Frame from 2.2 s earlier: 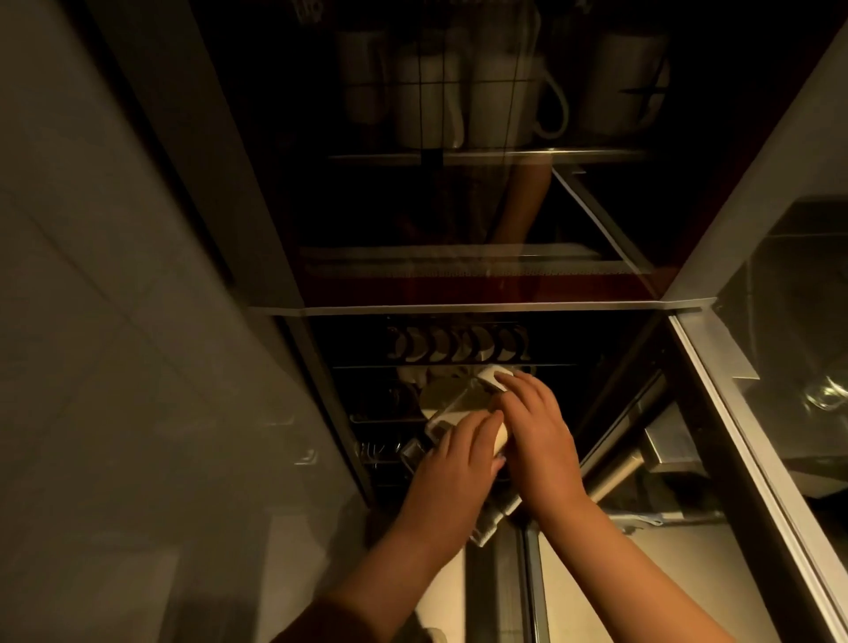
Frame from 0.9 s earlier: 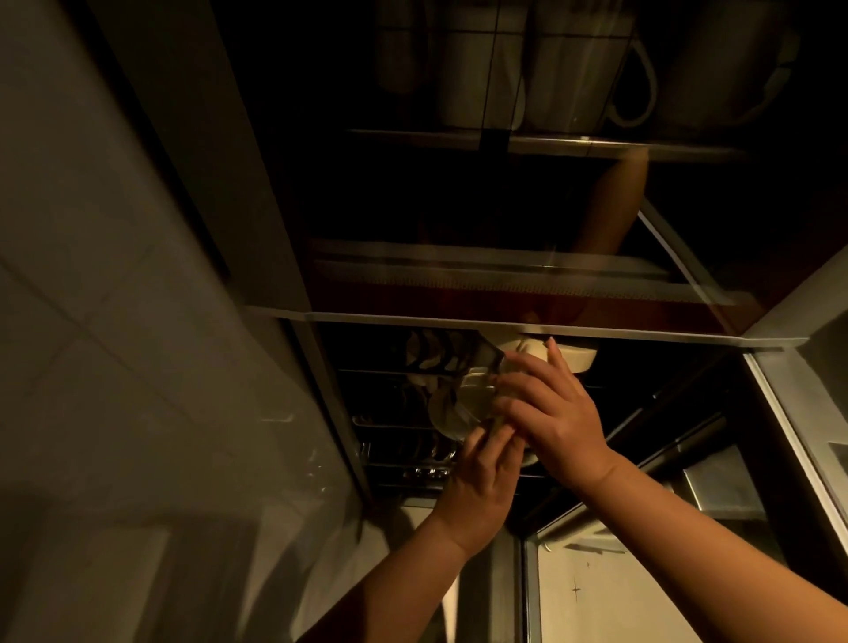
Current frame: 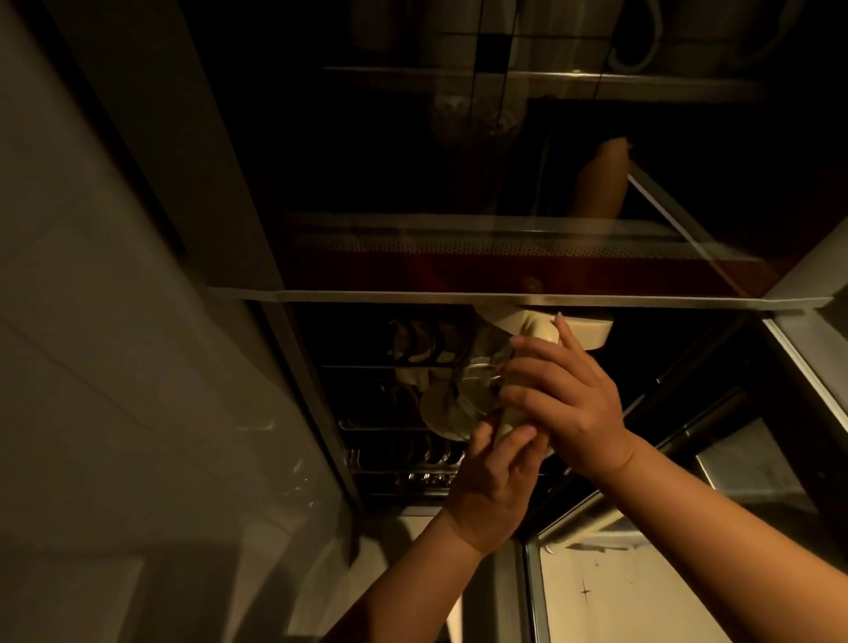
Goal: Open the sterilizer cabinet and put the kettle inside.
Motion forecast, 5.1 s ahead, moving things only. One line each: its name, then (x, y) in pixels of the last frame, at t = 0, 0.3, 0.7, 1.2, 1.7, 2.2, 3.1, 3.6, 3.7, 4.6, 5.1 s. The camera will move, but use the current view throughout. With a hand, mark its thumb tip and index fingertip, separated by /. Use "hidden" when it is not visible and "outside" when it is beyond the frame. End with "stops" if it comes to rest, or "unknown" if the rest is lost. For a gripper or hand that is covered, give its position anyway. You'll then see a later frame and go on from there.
glass kettle with cream handle: (523, 371) (555, 372) (560, 371) (563, 371) (567, 358) (599, 359) (560, 336) (558, 335) (561, 334) (551, 323) (551, 323)
left hand: (521, 435)/(536, 413) (551, 446)/(572, 440) (560, 445)/(580, 439) (546, 448)/(565, 436) (536, 434)/(524, 393) (552, 424)/(521, 359) (568, 402)/(558, 336) (576, 419)/(556, 351) (578, 418)/(560, 352) (512, 437)/(512, 387) (468, 441)/(469, 403)
right hand: (501, 385)/(503, 379) (524, 407)/(527, 397) (529, 406)/(529, 393) (521, 414)/(522, 401) (508, 393)/(500, 368) (532, 389)/(560, 331) (555, 369)/(571, 329) (545, 385)/(576, 347) (550, 383)/(580, 345) (540, 433)/(566, 398) (482, 441)/(496, 410)

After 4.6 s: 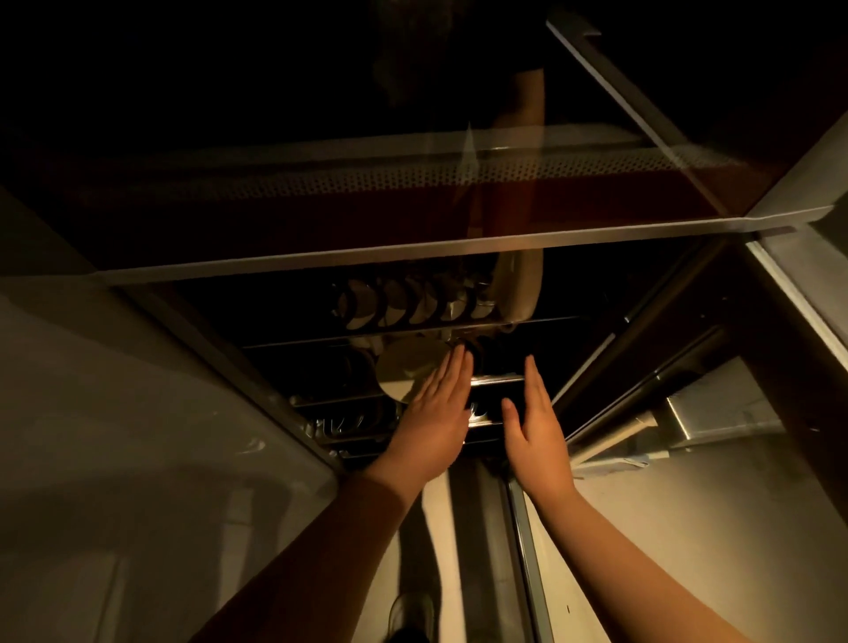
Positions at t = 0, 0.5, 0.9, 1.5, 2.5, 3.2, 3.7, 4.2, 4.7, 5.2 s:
round cream kettle lid: (411, 367) (411, 367) (419, 369) (347, 395) (320, 358) (321, 351) (338, 356) stops
left hand: (470, 401)/(464, 348) (430, 405)/(427, 364) (406, 408)/(432, 372) (346, 432)/(357, 415) (341, 379)/(344, 371) (338, 379)/(341, 379) (349, 428)/(334, 382) (453, 450)/(430, 388) (502, 465)/(483, 392) outside
right hand: (500, 394)/(527, 353) (443, 404)/(457, 368) (430, 404)/(436, 373) (379, 433)/(366, 396) (352, 387)/(343, 376) (361, 384)/(346, 363) (390, 470)/(367, 410) (532, 549)/(637, 453) (744, 589)/outside outside

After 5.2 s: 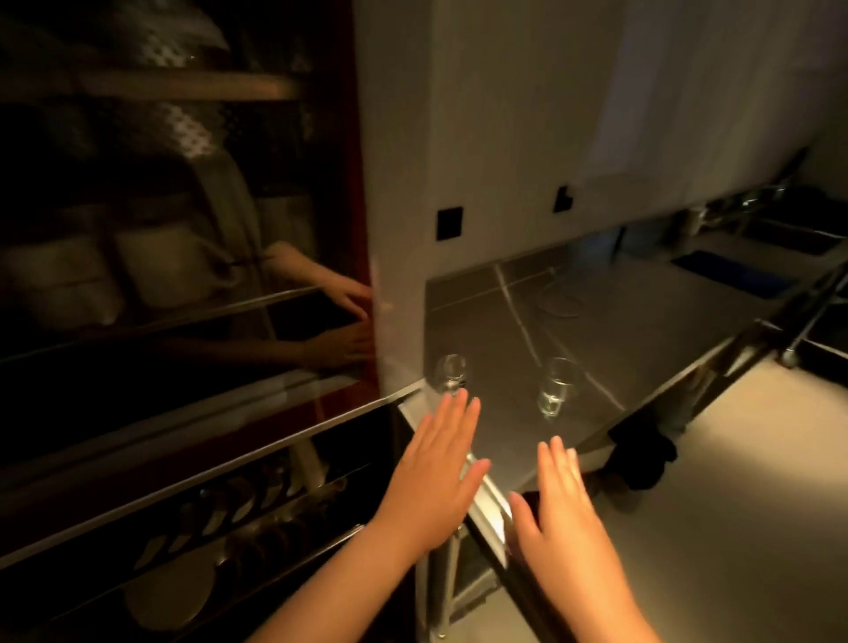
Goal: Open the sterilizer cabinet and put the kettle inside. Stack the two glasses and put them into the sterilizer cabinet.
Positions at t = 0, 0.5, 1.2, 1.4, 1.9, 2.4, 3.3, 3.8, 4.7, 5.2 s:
clear glass with black sticker: (452, 373) (452, 373) (452, 373) (452, 373) (455, 371) (496, 389) (514, 400) (514, 402) (516, 392) (542, 361)
clear drinking glass: (556, 387) (556, 387) (556, 387) (556, 387) (552, 387) (549, 397) (525, 377) (522, 385) (526, 390) (560, 353)
left hand: (486, 456)/(473, 397) (511, 364)/(495, 328) (477, 363)/(457, 342) (474, 372)/(454, 349) (474, 379)/(463, 350) (509, 407)/(500, 365) (526, 415)/(508, 367) (521, 416)/(497, 363) (518, 421)/(500, 367) (489, 353)/(503, 375)
right hand: (511, 476)/(550, 422) (572, 405)/(604, 369) (534, 369)/(554, 343) (531, 374)/(551, 349) (540, 377)/(559, 351) (533, 389)/(557, 357) (510, 376)/(524, 338) (505, 385)/(520, 349) (501, 394)/(544, 362) (532, 365)/(575, 326)

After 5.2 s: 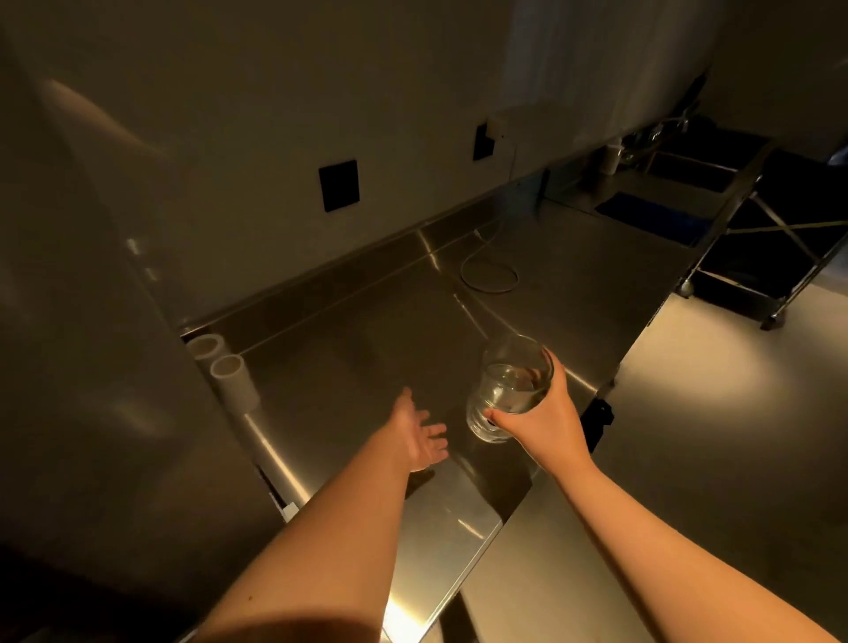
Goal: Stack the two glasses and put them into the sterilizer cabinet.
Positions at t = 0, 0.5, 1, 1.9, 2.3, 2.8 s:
clear glass with black sticker: (496, 411) (516, 422) (564, 580) hidden hidden hidden
clear drinking glass: (513, 374) (566, 365) (740, 630) hidden hidden hidden
left hand: (419, 388)/(440, 409) (448, 384)/(498, 384) (432, 424)/(525, 421) unknown
right hand: (481, 413)/(534, 345) (516, 429)/(578, 303) outside/(666, 329) unknown

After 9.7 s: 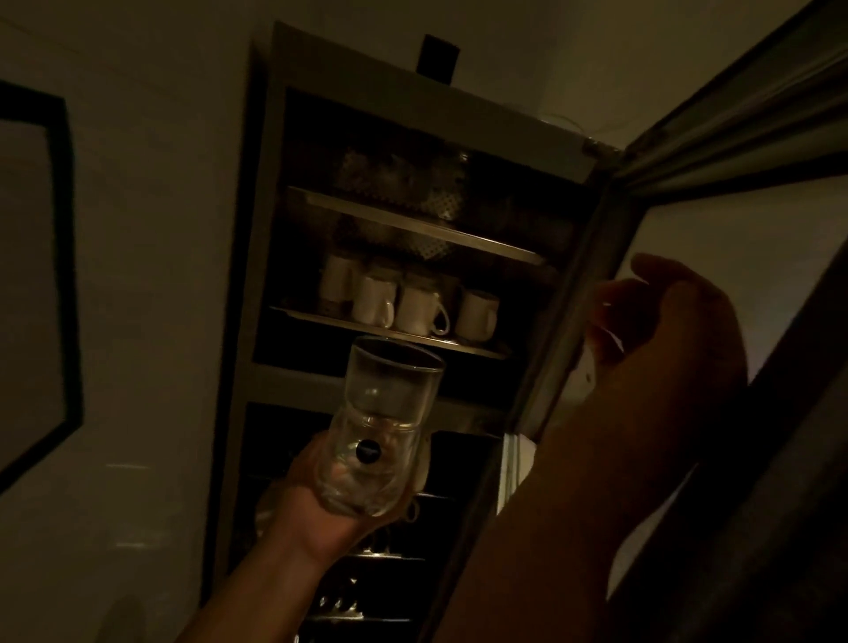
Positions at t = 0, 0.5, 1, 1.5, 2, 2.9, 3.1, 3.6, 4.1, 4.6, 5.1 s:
clear glass with black sticker: hidden (508, 461) (474, 411) (396, 356) (382, 314) (358, 276) (343, 274) (343, 275) (337, 272) (328, 280) (327, 290)
clear drinking glass: hidden (526, 396) (489, 359) (414, 304) (409, 270) (447, 250) (463, 259) (468, 244) (470, 219) (459, 209) (462, 207)
red-trimmed glass cabinet door with control panel: (709, 312) (824, 390) (824, 390) (824, 390) (824, 390) hidden hidden hidden hidden hidden hidden
right hand: (670, 288)/(640, 262) outside/(827, 366) (652, 354)/(624, 342) (404, 303)/(421, 291) (386, 279)/(410, 265) (432, 250)/(459, 241) (453, 253)/(476, 254) (456, 249)/(493, 238) (452, 231)/(492, 228) (444, 219)/(484, 207) (446, 217)/(484, 205)

